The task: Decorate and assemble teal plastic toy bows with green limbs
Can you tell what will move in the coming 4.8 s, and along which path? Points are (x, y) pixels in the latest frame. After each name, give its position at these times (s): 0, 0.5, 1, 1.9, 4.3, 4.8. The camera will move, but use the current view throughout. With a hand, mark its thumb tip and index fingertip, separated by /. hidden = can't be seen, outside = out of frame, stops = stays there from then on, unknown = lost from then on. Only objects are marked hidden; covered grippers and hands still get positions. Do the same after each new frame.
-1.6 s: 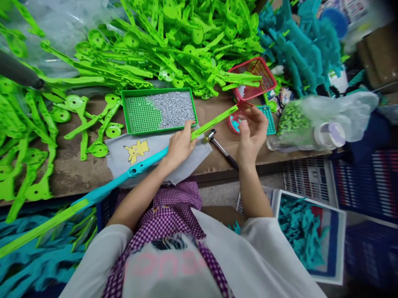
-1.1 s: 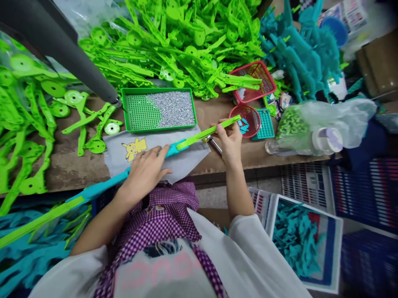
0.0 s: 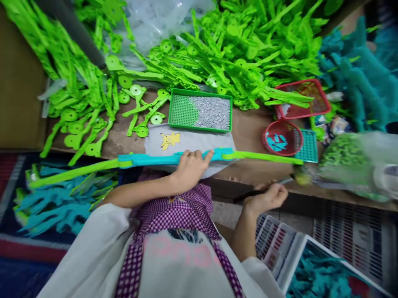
teal toy bow with green limbs: (176, 158) (195, 156) (191, 154) (182, 163) hidden (190, 147)
small hammer with black handle: (274, 186) (292, 212) (221, 177) (178, 160) (202, 136) (213, 134)
left hand: (198, 162)/(210, 152) (211, 166)/(222, 158) (196, 173)/(201, 162) (118, 163)/(121, 170) unknown
right hand: (277, 186)/(275, 188) (290, 212)/(285, 211) (219, 178)/(218, 177) (162, 161)/(170, 161) (192, 144)/(187, 138) (259, 149)/(253, 139)

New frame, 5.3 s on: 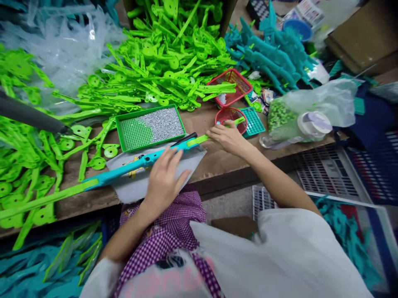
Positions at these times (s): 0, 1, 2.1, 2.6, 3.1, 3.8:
teal toy bow with green limbs: (146, 161) (149, 162) (150, 174) (150, 183) (143, 177) (138, 167)
right hand: (209, 138)/(204, 136) (231, 136)/(234, 125) (236, 126)/(243, 135) (215, 142)/(220, 151) (192, 163)/(189, 156) (186, 150)/(185, 142)

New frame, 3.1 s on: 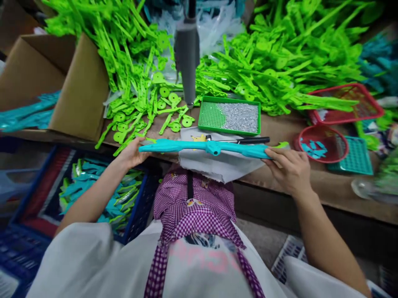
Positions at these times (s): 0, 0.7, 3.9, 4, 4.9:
teal toy bow with green limbs: (212, 148) (216, 136) hidden hidden hidden
teal bow shell with wires: hidden hidden (34, 123) (27, 120) (114, 139)
left hand: (144, 139)/(147, 145) (168, 136)/(167, 133) (44, 95)/(37, 104) (41, 95)/(32, 109) (155, 173)/(150, 173)
right hand: (263, 158)/(261, 151) (267, 143)/(266, 136) (169, 180)/(166, 178) (177, 176)/(174, 176) (146, 176)/(140, 153)

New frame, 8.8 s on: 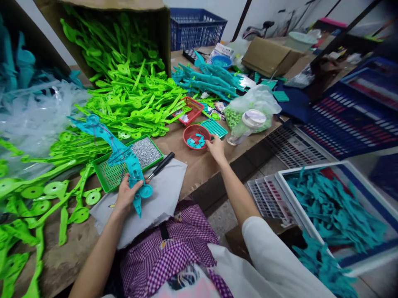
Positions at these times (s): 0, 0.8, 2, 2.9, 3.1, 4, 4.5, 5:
teal bow shell with wires: (120, 152) (121, 152) (127, 153) stops
empty teal grid tray: (215, 129) (209, 132) (205, 146) stops
teal tray of button batteries: hidden (207, 137) (204, 152) stops
round red basket of small teal pieces: (196, 138) (177, 138) stops
right hand: (204, 139)/(206, 135) (211, 127)/(215, 128) (209, 136)/(208, 135) (139, 176)/(139, 178) (143, 170)/(143, 170) (163, 157)/(156, 154) (203, 123)/(204, 125) (154, 161)/(154, 161)

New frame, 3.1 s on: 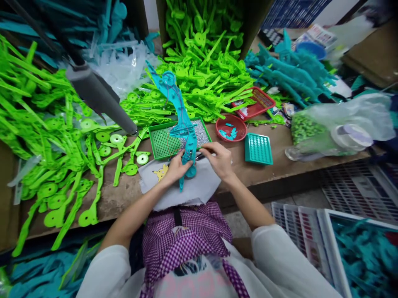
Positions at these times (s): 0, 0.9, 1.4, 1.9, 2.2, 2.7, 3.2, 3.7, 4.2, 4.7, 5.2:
small hammer with black handle: (200, 155) (200, 155) (200, 155) (200, 155) (200, 155) (200, 155) (200, 155) (200, 155) (196, 161) (238, 147) (281, 163)
teal bow shell with wires: (184, 127) (184, 125) (183, 125) (182, 126) (182, 128) (183, 127) (197, 138) (186, 175) (180, 182) (180, 176) (181, 176)
empty teal grid tray: (259, 148) (259, 148) (259, 148) (259, 148) (259, 148) (259, 148) (259, 148) (259, 148) (259, 148) (259, 148) (271, 143)
right hand: (198, 148)/(195, 148) (220, 143)/(214, 137) (265, 120)/(264, 122) (210, 143)/(209, 143) (191, 156)/(189, 155) (194, 165)/(186, 152) (203, 147)/(196, 141) (191, 173)/(186, 175) (196, 162)/(195, 159) (240, 151)/(237, 148) (282, 173)/(283, 170)

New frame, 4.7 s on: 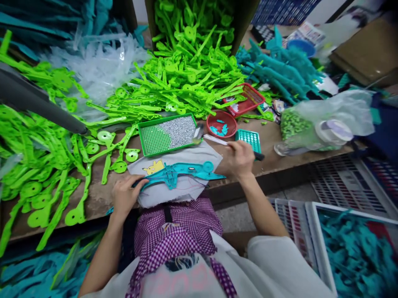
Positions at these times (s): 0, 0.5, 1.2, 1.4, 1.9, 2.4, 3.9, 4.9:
small hammer with black handle: (226, 144) (269, 159) (273, 147) (280, 144) (268, 143) stops
empty teal grid tray: (250, 142) (261, 140) (260, 143) (260, 143) (261, 137) (280, 109) (261, 119) (261, 119)
left hand: (148, 179)/(146, 177) (139, 182)/(140, 179) (143, 177)/(142, 175) (144, 178)/(141, 176) (143, 176)/(140, 177) (143, 170)/(141, 170) (167, 185)/(166, 186) (117, 164)/(119, 171)
right hand: (228, 148)/(226, 144) (271, 169)/(272, 166) (275, 152)/(273, 151) (281, 149)/(280, 148) (263, 143)/(263, 141) (289, 125)/(288, 119) (168, 191)/(166, 186) (284, 149)/(287, 149)

